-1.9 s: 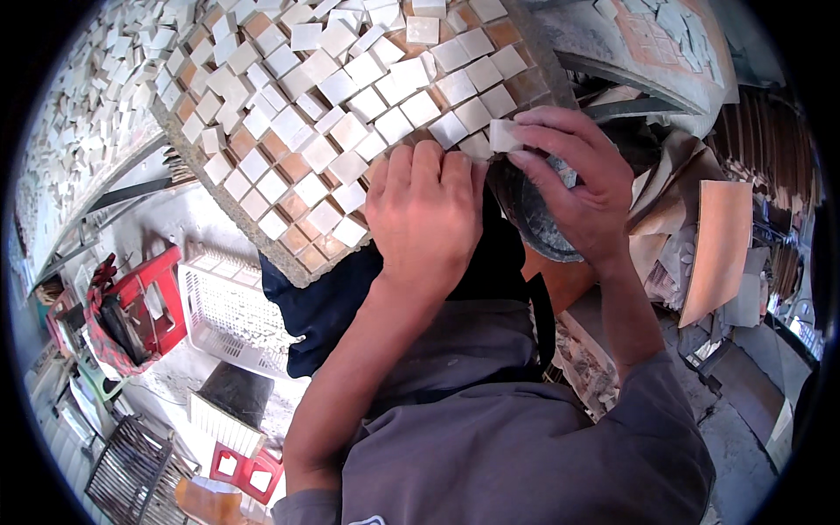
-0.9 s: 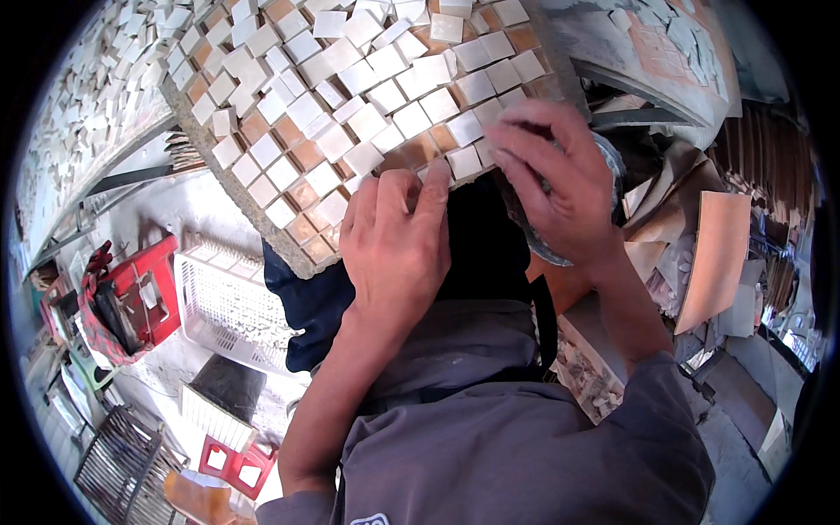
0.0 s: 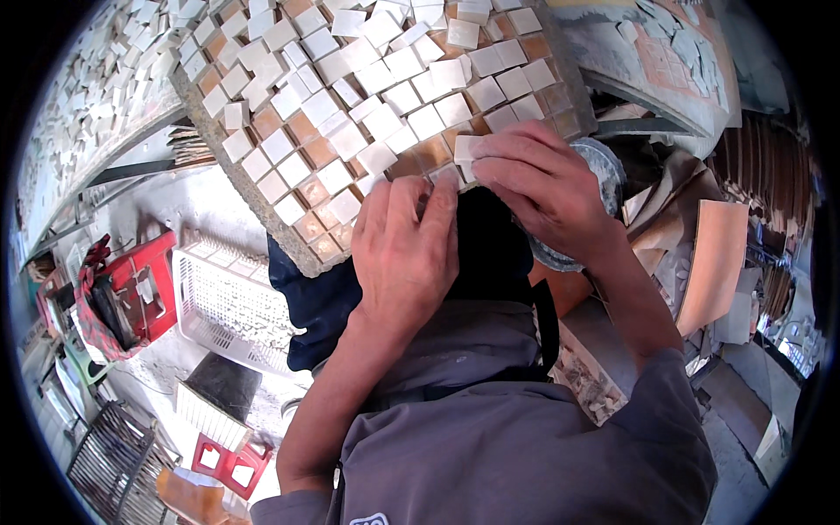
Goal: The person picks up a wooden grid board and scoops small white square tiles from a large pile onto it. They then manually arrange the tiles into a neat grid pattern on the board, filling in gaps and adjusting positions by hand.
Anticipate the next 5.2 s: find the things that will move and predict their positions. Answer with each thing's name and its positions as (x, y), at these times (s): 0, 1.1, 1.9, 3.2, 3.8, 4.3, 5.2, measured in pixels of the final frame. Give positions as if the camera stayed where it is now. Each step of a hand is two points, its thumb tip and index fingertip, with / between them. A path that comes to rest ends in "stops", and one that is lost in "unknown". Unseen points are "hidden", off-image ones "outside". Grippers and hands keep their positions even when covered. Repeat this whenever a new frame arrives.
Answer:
small white square tile: (466, 148) (458, 139) (410, 169) (399, 169) (345, 203) stops
left hand: (440, 205)/(451, 177) (409, 182)/(411, 164) (345, 205)/(336, 180) (353, 196)/(331, 166) (395, 225)/(389, 198) (379, 241)/(360, 209) (367, 244)/(350, 218)
right hand: (494, 178)/(485, 164) (481, 162)/(473, 145) (442, 179)/(423, 147) (433, 168)/(428, 155) (444, 167)/(440, 157) (426, 213)/(412, 195) (426, 210)/(408, 193)

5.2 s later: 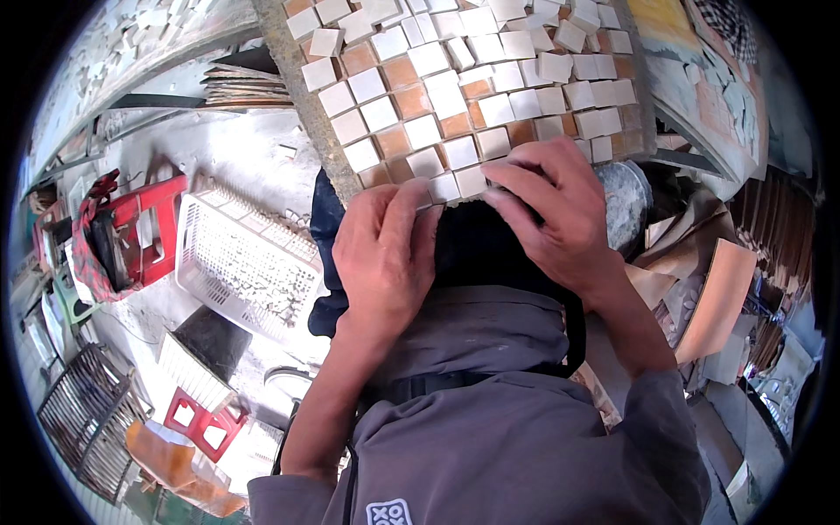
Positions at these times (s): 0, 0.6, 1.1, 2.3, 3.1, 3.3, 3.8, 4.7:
small white square tile: hidden hidden hidden hidden hidden hidden (502, 78) (478, 134)
left hand: (428, 211)/(424, 179) (437, 206)/(434, 193) (424, 234)/(440, 205) (413, 180)/(412, 152) (394, 167)/(389, 136) (381, 145)/(382, 111) (371, 130)/(373, 100) (381, 216)/(372, 205)
right hand: (500, 189)/(493, 167) (511, 181)/(505, 166) (496, 164)/(494, 146) (486, 177)/(473, 165) (498, 166)/(481, 152) (504, 154)/(489, 142) (502, 87)/(492, 63) (499, 128)/(500, 124)

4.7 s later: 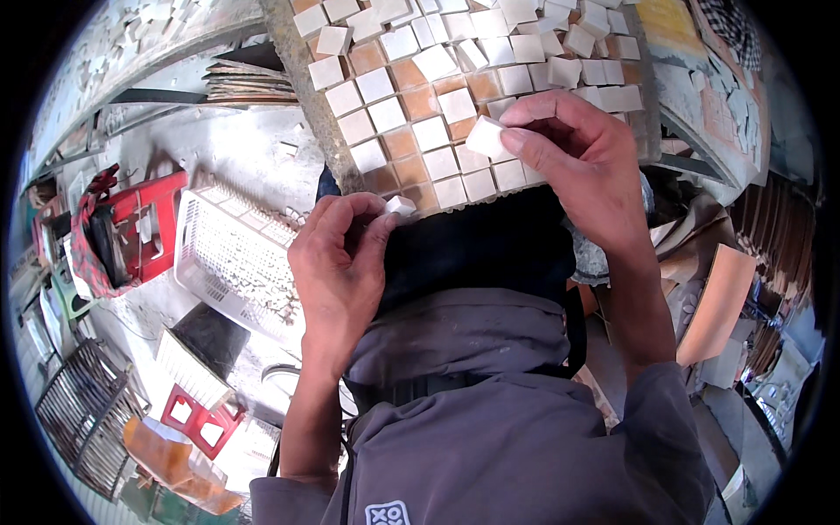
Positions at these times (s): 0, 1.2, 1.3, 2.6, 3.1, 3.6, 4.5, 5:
small white square tile: (400, 206) (372, 211) (371, 211) (391, 213) stops
small white square tile: (488, 138) (416, 201) (417, 201) hidden hidden (422, 200) stops
small white square tile: (369, 155) (369, 155) (369, 155) (369, 155) (369, 155) (369, 155) (377, 184) (381, 182)
left hand: (387, 218)/(378, 206) (360, 216)/(357, 210) (359, 216)/(356, 210) (371, 227)/(358, 210) (362, 219)/(353, 209) (346, 198)/(337, 182) (373, 198)/(359, 178) (377, 197)/(369, 168)
right hand: (509, 132)/(510, 128) (435, 210)/(422, 191) (437, 211)/(426, 190) (422, 224)/(400, 205) (420, 219)/(407, 207) (431, 162)/(420, 149) (455, 155)/(448, 143) (449, 155)/(443, 146)

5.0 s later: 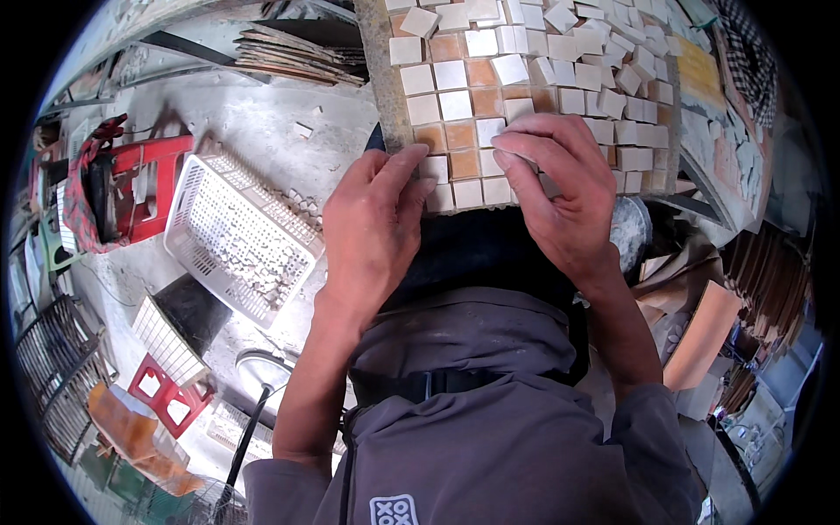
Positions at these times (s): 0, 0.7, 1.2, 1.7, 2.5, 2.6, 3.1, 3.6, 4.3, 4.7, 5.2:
small white square tile: hidden (547, 71) (504, 114) (432, 140) stops
small white square tile: (509, 70) (509, 70) (509, 70) (509, 70) (507, 71) (509, 71) (498, 74) (469, 168) (461, 165) stops
left hand: (422, 184)/(421, 153) (433, 185)/(429, 155) (393, 168)/(391, 141) (402, 161)/(397, 137) (399, 152)/(392, 134) (396, 150)/(389, 133) (395, 154)/(395, 137) (393, 159)/(393, 143) stops
right hand: (508, 155)/(509, 145) (561, 92)/(566, 71) (531, 116)/(522, 100) (453, 137)/(446, 123) (526, 90)/(521, 62) (523, 93)/(521, 66) (516, 94)/(514, 64) (491, 182)/(479, 154) (486, 182)/(475, 168) (493, 189)/(482, 182) (491, 178)/(479, 161)

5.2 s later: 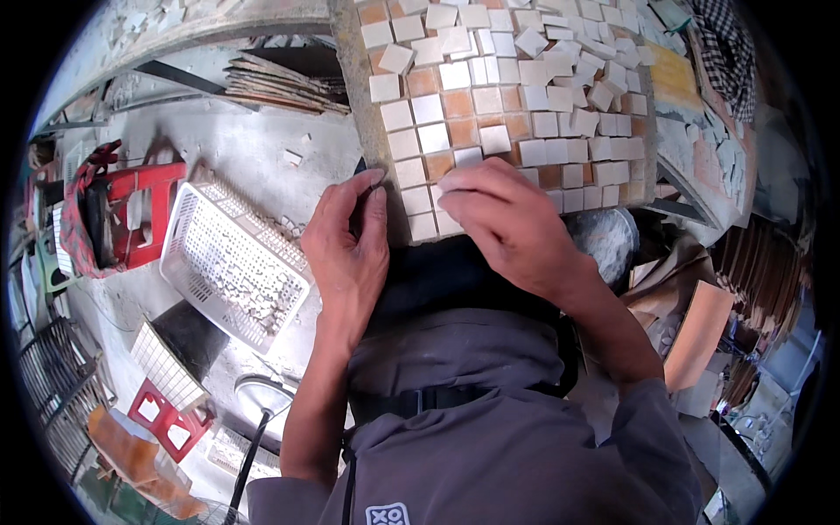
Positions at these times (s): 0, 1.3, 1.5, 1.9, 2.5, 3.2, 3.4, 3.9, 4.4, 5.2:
small white square tile: hidden (494, 152) (489, 150) (502, 140) (509, 135) (500, 169) (505, 173) (496, 161) stops
small white square tile: hidden (440, 75) (447, 170) (445, 169) stops
small white square tile: hidden (451, 82) (458, 99) stops
left hand: (375, 194)/(372, 175) (431, 97)/(431, 87) (427, 165)/(432, 156) (423, 168)/(433, 152) (405, 169)/(421, 153) (402, 193)/(426, 165) (421, 188)/(445, 165) (465, 168)/(476, 146) (475, 175)/(478, 152) (477, 176)/(486, 151)
right hand: (470, 205)/(457, 190) (510, 171)/(510, 139) (506, 169)/(508, 135) (516, 163)/(522, 128) (524, 155)/(528, 124) (513, 187)/(516, 160) (519, 190)/(521, 163) (514, 178)/(514, 157) (511, 178)/(519, 153) (512, 175)/(520, 155)

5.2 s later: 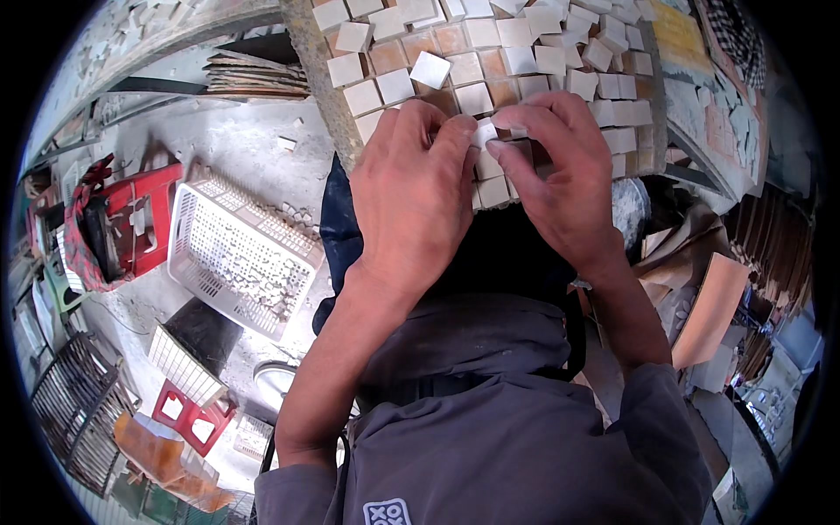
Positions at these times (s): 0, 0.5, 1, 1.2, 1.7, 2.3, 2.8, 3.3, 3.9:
left hand: (461, 152)/(467, 124) (469, 152)/(477, 131) (469, 176)/(477, 160) (463, 159)/(471, 142) (380, 147)/(384, 121) (393, 70)/(407, 49) (429, 77)/(413, 45) (429, 79)/(411, 49) (429, 74)/(411, 59)
right hand: (501, 149)/(507, 126) (514, 146)/(510, 131) (516, 162)/(511, 149) (506, 153)/(500, 140) (522, 152)/(509, 137) (537, 135)/(530, 116) (470, 148)/(463, 133) (469, 170)/(462, 163) (475, 165)/(456, 158)

